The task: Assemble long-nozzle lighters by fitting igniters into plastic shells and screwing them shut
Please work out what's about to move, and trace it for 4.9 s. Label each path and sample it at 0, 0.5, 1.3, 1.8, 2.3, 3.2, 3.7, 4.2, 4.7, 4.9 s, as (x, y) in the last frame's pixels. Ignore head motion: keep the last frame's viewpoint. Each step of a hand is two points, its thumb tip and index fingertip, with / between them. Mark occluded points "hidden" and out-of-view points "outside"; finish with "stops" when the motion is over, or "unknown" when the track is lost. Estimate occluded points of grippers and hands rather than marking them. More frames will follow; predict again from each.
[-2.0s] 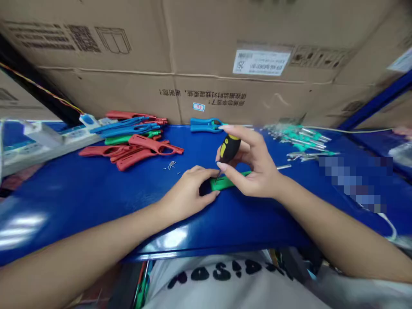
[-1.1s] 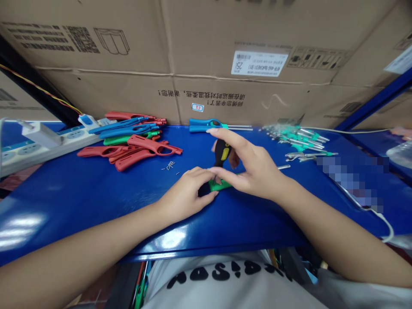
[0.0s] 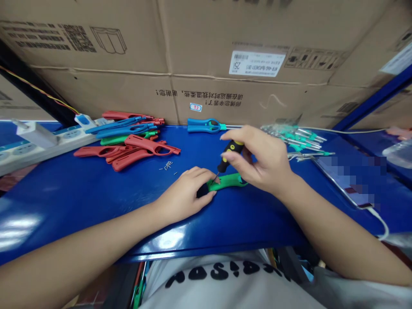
black and yellow screwdriver: (228, 157) (223, 154) (225, 153) (224, 156) (229, 152) (223, 153) (225, 155) (226, 158) (221, 151) (227, 155)
right hand: (223, 154)/(217, 139) (233, 150)/(212, 129) (235, 144)/(214, 128) (228, 151)/(212, 134) (221, 149)/(220, 134) (233, 146)/(212, 129) (218, 159)/(212, 139) (223, 157)/(212, 139) (226, 147)/(210, 123) (218, 157)/(213, 136)

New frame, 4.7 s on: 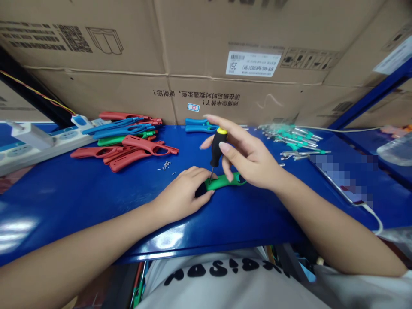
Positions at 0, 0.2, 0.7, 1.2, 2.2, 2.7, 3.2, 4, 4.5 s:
black and yellow screwdriver: (218, 150) (224, 154) (218, 153) (216, 158) (214, 161) (215, 159) (214, 162) (276, 134) (263, 148)
green long-nozzle lighter: (230, 179) (230, 180) (230, 181) (228, 182) (223, 185) (225, 182) (221, 185) (224, 148) (212, 124)
left hand: (213, 192)/(217, 183) (213, 192)/(217, 183) (213, 191)/(217, 184) (214, 191)/(217, 184) (215, 192)/(219, 185) (217, 192)/(218, 184) (215, 193)/(218, 183) (203, 150)/(211, 147) (196, 129)/(201, 125)
right hand: (222, 146)/(206, 122) (215, 156)/(210, 135) (222, 152)/(205, 132) (214, 159)/(204, 145) (209, 160)/(201, 152) (213, 158)/(200, 142) (207, 170)/(196, 155) (269, 132)/(267, 134) (258, 152)/(257, 146)

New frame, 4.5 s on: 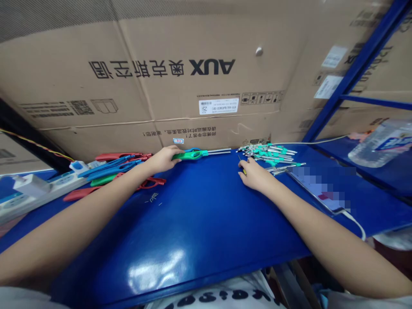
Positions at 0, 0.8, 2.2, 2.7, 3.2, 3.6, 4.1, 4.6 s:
black and yellow screwdriver: (244, 169) (242, 172) (244, 169) (248, 167) (248, 161) (246, 170) (248, 167) (248, 167)
blue plastic shell half: (106, 167) (106, 167) hidden (109, 159) (143, 162) (180, 166) (208, 189) (206, 192)
left hand: (181, 159)/(187, 155) (183, 158)/(185, 153) (144, 154)/(142, 146) (123, 157)/(121, 150) unknown
right hand: (240, 173)/(239, 167) (236, 176)/(237, 168) (245, 162)/(238, 158) (246, 170)/(242, 165) (241, 158)/(236, 155) (232, 166)/(225, 163) (227, 193)/(221, 193) (227, 195)/(223, 194)

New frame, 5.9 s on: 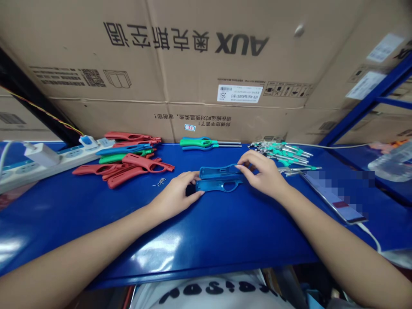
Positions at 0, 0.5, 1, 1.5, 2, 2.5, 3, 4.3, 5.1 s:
blue plastic shell half: (220, 171) (217, 183) (217, 182) (216, 183) (213, 176) stops
blue plastic shell half: (218, 185) (220, 201) (221, 198) (219, 196) (220, 196) (217, 194) (214, 193) stops
igniter with white wires: hidden hidden hidden hidden hidden (282, 152) (285, 143) (212, 182) (212, 187)
left hand: (202, 191)/(204, 181) (205, 190)/(207, 182) (209, 205)/(213, 194) (209, 205)/(211, 195) (207, 203)/(211, 192) (201, 201)/(203, 195) (198, 200)/(200, 196) (209, 190)/(208, 189) (203, 189)/(207, 179)
right hand: (238, 166)/(240, 170) (232, 196)/(244, 195) (236, 180)/(234, 177) (230, 190)/(229, 189) (269, 151)/(272, 156) (278, 160)/(280, 157) (282, 146)/(283, 145) (226, 188)/(222, 182) (228, 191)/(224, 192)

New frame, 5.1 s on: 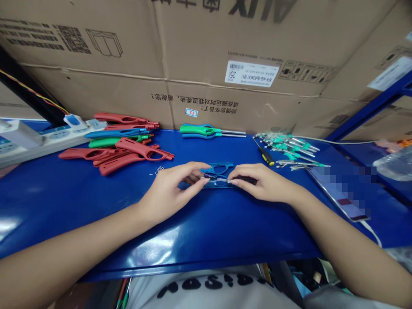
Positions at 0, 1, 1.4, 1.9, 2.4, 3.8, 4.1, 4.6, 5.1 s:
igniter with white wires: (216, 179) (220, 183) (220, 181) (221, 181) (222, 183) (220, 184) (220, 184) stops
left hand: (206, 181)/(210, 170) (209, 180)/(212, 179) (208, 177)/(210, 176) (207, 178)/(209, 176) (209, 181)/(212, 179) (211, 179)/(215, 178) (208, 180)/(214, 180) (206, 187)/(210, 186) (203, 195)/(210, 185)
right hand: (233, 184)/(228, 185) (239, 182)/(237, 184) (240, 180)/(239, 182) (244, 181)/(242, 184) (245, 183)/(244, 187) (238, 187)/(243, 189) stops

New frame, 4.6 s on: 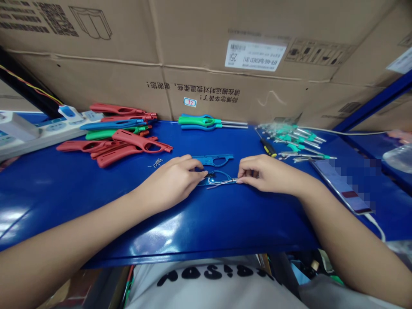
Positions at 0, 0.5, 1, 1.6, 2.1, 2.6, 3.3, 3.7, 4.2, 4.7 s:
left hand: (204, 179)/(209, 178) (201, 187)/(209, 178) (207, 188)/(216, 174) (205, 187)/(215, 179) (200, 190)/(221, 184) (200, 190)/(221, 184) (203, 188)/(216, 182) (203, 188)/(219, 184) stops
right hand: (238, 180)/(242, 182) (238, 182)/(242, 183) (226, 178)/(227, 178) (236, 177)/(232, 175) (234, 184)/(232, 182) (231, 184)/(233, 181) (229, 185)/(238, 182) (228, 183)/(230, 181) stops

